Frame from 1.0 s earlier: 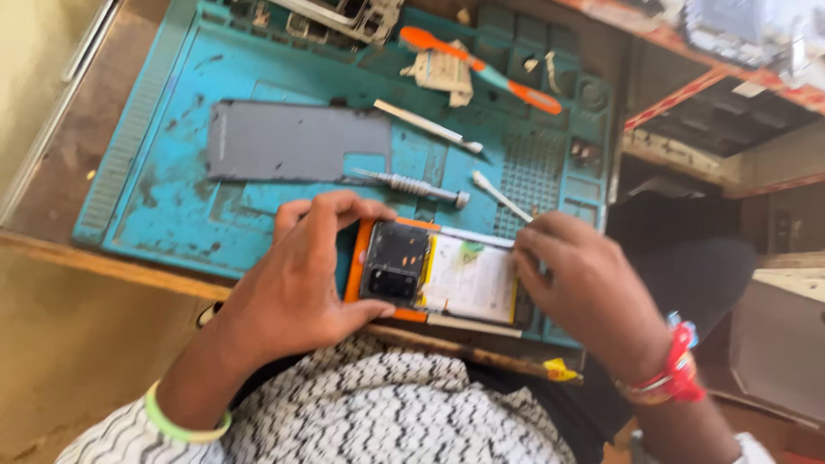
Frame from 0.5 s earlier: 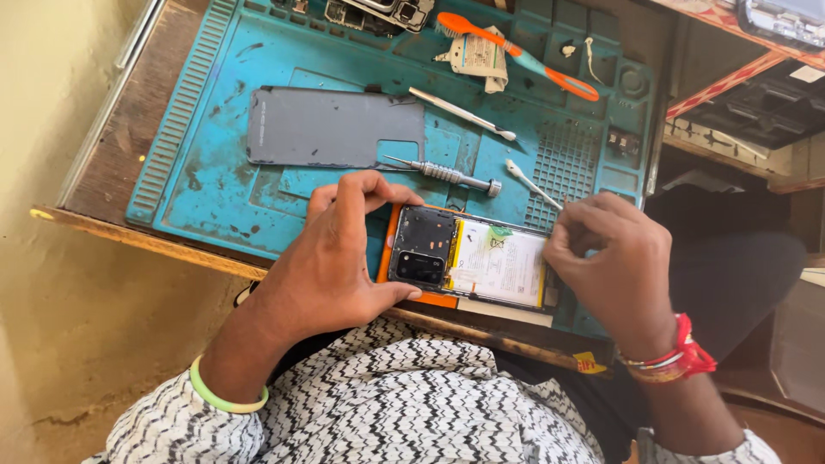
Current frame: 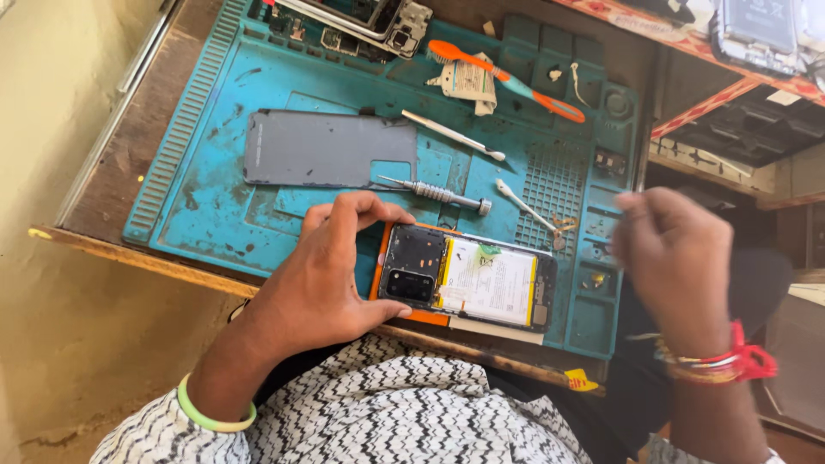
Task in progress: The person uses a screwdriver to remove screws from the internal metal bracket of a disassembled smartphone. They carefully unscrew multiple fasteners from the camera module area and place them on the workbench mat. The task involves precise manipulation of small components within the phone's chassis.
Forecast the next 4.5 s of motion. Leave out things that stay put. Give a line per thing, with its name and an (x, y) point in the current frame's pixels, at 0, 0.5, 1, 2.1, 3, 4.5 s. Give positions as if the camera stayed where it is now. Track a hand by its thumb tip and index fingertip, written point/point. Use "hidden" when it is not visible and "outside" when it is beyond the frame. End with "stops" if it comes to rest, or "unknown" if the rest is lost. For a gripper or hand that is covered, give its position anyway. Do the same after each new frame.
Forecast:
left hand: (403, 312)/(383, 214) (403, 318)/(385, 217) (404, 317)/(384, 213) (403, 321)/(397, 228) stops
right hand: (630, 201)/(624, 202) (501, 252)/(493, 242) (497, 239)/(488, 232) (510, 222)/(509, 216) (496, 248)/(489, 234) (491, 247)/(491, 239)

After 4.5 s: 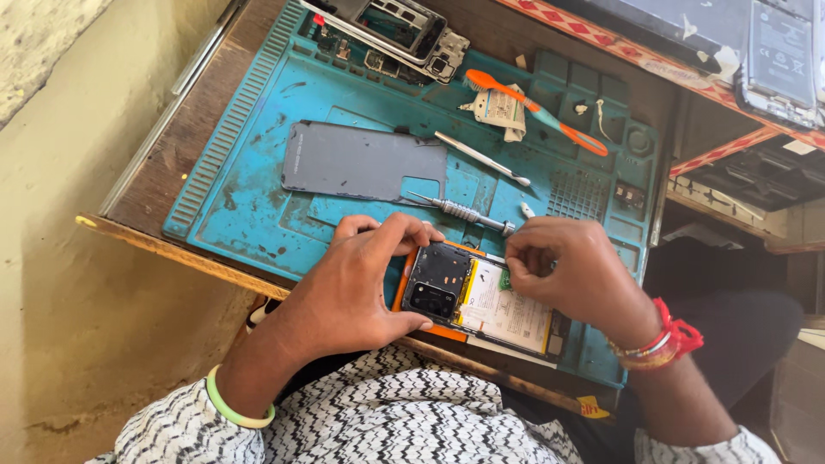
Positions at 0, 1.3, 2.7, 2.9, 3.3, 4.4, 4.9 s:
right hand: (514, 267)/(514, 259) (511, 272)/(504, 259) (680, 187)/(671, 196) (582, 233)/(580, 222) (493, 258)/(492, 248) (483, 264)/(481, 246) (488, 242)/(493, 241)

